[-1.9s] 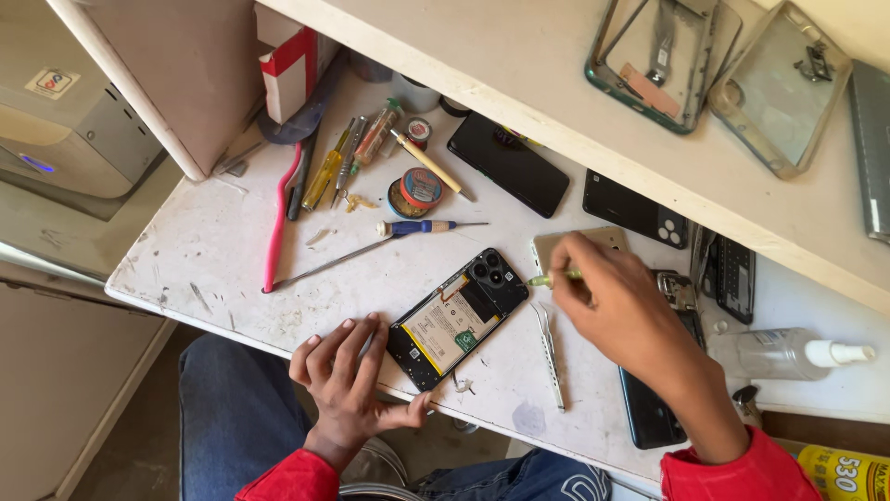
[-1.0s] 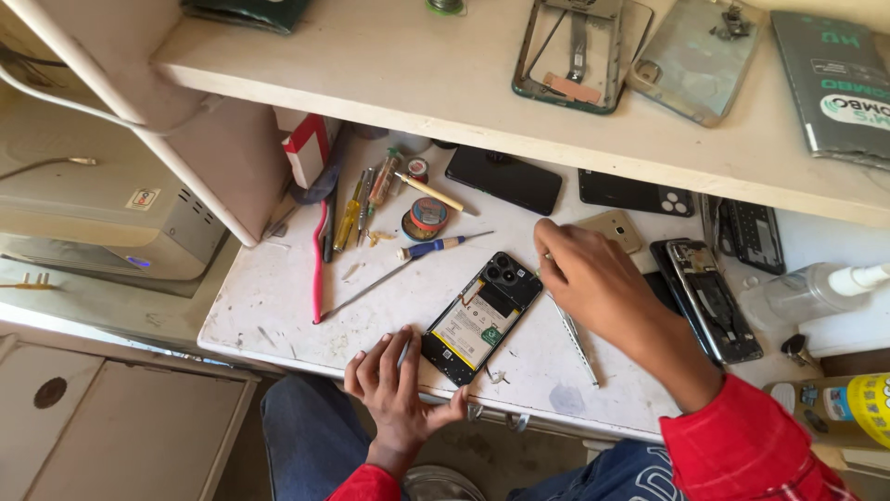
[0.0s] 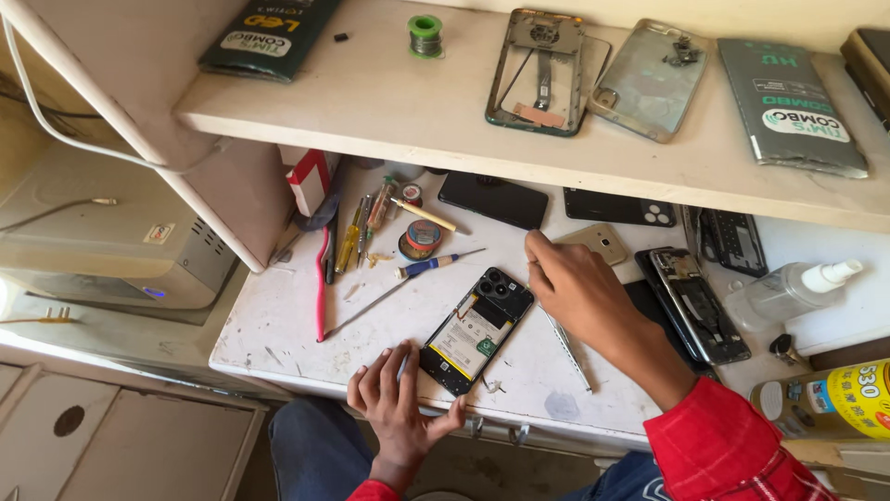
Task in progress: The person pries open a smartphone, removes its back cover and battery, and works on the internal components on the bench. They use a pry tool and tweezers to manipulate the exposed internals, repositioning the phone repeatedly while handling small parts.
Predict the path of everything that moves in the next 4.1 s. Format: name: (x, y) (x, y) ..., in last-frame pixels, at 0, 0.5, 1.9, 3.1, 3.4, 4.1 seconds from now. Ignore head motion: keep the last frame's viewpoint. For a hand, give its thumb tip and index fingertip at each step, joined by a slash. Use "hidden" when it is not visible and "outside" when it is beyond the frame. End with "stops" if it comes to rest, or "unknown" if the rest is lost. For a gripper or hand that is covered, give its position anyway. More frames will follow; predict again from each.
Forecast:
small green screwdriver: (536, 274) (539, 275) (544, 269) (529, 296) (527, 295) (519, 290)
right hand: (527, 266)/(536, 259) (531, 277)/(538, 263) (530, 273)/(541, 262) (530, 299)/(542, 287) (527, 294)/(539, 282) (513, 289)/(520, 277)

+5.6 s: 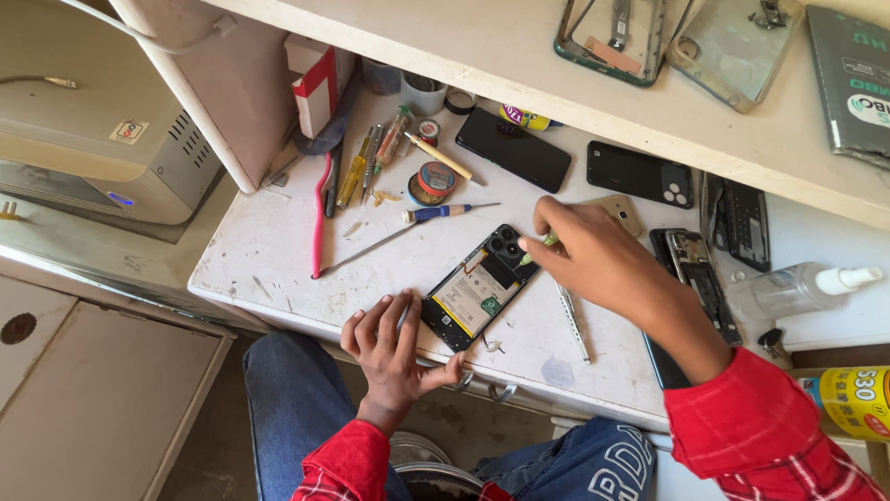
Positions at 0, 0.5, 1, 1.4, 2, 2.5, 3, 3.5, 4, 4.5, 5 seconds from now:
small green screwdriver: (540, 248) (539, 251) (542, 249) (548, 251) (548, 266) (547, 267) (544, 270) (543, 268) (539, 268) (552, 260) (544, 266)
right hand: (532, 247)/(548, 236) (539, 248)/(544, 238) (528, 250)/(547, 236) (555, 262)/(567, 248) (556, 274)/(567, 263) (551, 275)/(563, 262) (544, 260)/(558, 254) (540, 246)/(555, 243) (536, 256)/(547, 247) (552, 254)/(557, 245) (545, 249)/(556, 240)

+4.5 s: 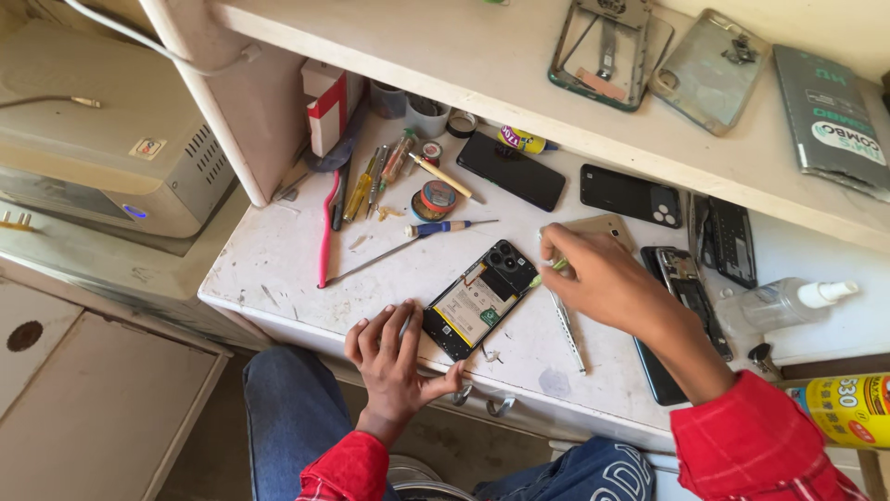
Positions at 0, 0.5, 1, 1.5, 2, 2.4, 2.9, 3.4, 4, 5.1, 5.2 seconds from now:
small green screwdriver: (548, 273) (541, 279) (542, 275) (539, 275) (539, 286) (540, 287) (535, 287) (548, 280) (541, 284) (547, 281) (542, 287)
right hand: (548, 267)/(553, 259) (542, 263)/(551, 254) (543, 276)/(555, 264) (539, 266)/(554, 258) (544, 281)/(542, 269) (544, 291)/(538, 265) (537, 275)/(548, 271) (547, 273)/(550, 259) (548, 281)/(550, 267) (537, 276)/(538, 271) (539, 268)/(540, 266)

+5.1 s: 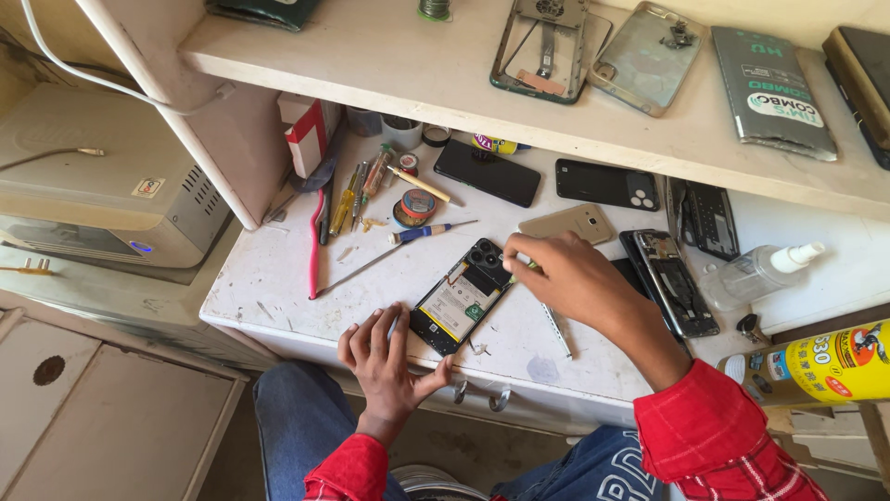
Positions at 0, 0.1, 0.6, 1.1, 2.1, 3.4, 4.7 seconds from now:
right hand: (513, 266)/(514, 261) (513, 258)/(514, 256) (511, 258)/(510, 254) (524, 259)/(533, 249) (520, 274)/(520, 256) (515, 254)/(524, 243) (519, 256)/(531, 245)

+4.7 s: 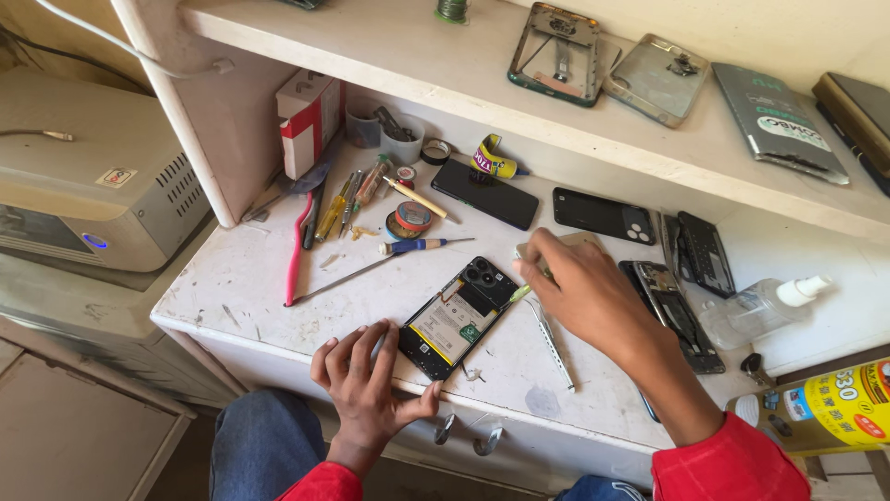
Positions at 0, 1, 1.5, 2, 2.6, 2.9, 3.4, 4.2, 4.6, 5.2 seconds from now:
opened black smartphone with exposed battery: (458, 317) (458, 317) (458, 318) (459, 318) (459, 316) (474, 307) (475, 301) (476, 303) (474, 304) (466, 333)
small green screwdriver: (523, 291) (514, 269) (516, 269) (511, 264) (506, 262) (516, 247) (518, 249) (507, 255) (505, 253) (526, 310)
left hand: (443, 383)/(391, 327) (444, 383)/(392, 329) (444, 382)/(393, 329) (446, 382)/(394, 329) (447, 350)/(415, 307) (482, 329)/(475, 281) (483, 335)/(480, 282) (487, 336)/(481, 282) (488, 350)/(482, 288) (466, 380)/(484, 333)
right hand: (522, 271)/(535, 261) (527, 246)/(530, 246) (514, 256)/(526, 251) (515, 253)/(528, 246) (507, 257)/(518, 255) (517, 241)/(529, 234) (522, 252)/(533, 241) (503, 244)/(525, 249) (506, 244)/(512, 245) (533, 305)/(537, 298)

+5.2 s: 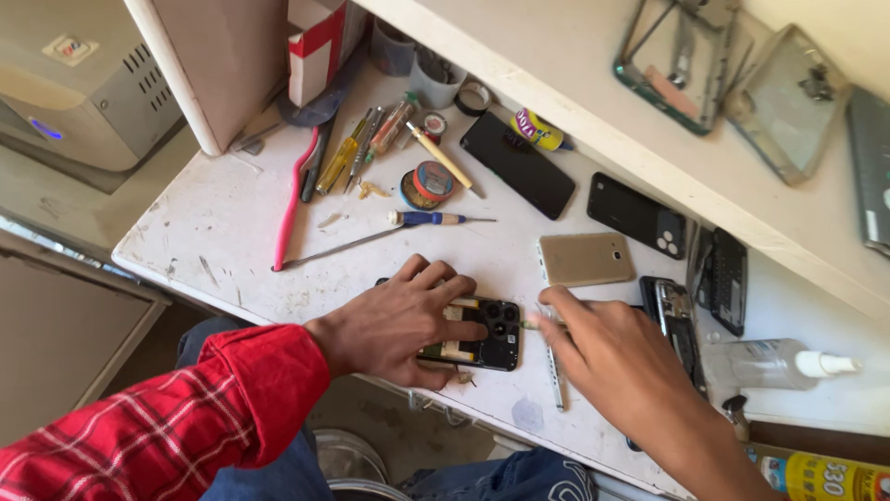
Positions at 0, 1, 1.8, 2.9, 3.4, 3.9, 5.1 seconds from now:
small green screwdriver: (534, 324) (535, 327) (539, 328) (543, 325) (542, 302) (537, 301) (526, 306)
right hand: (544, 324)/(548, 313) (545, 329)/(546, 307) (548, 343)/(553, 326) (544, 343)/(545, 313) (559, 318)/(566, 302) (550, 316)/(557, 302) (546, 319)/(544, 301)

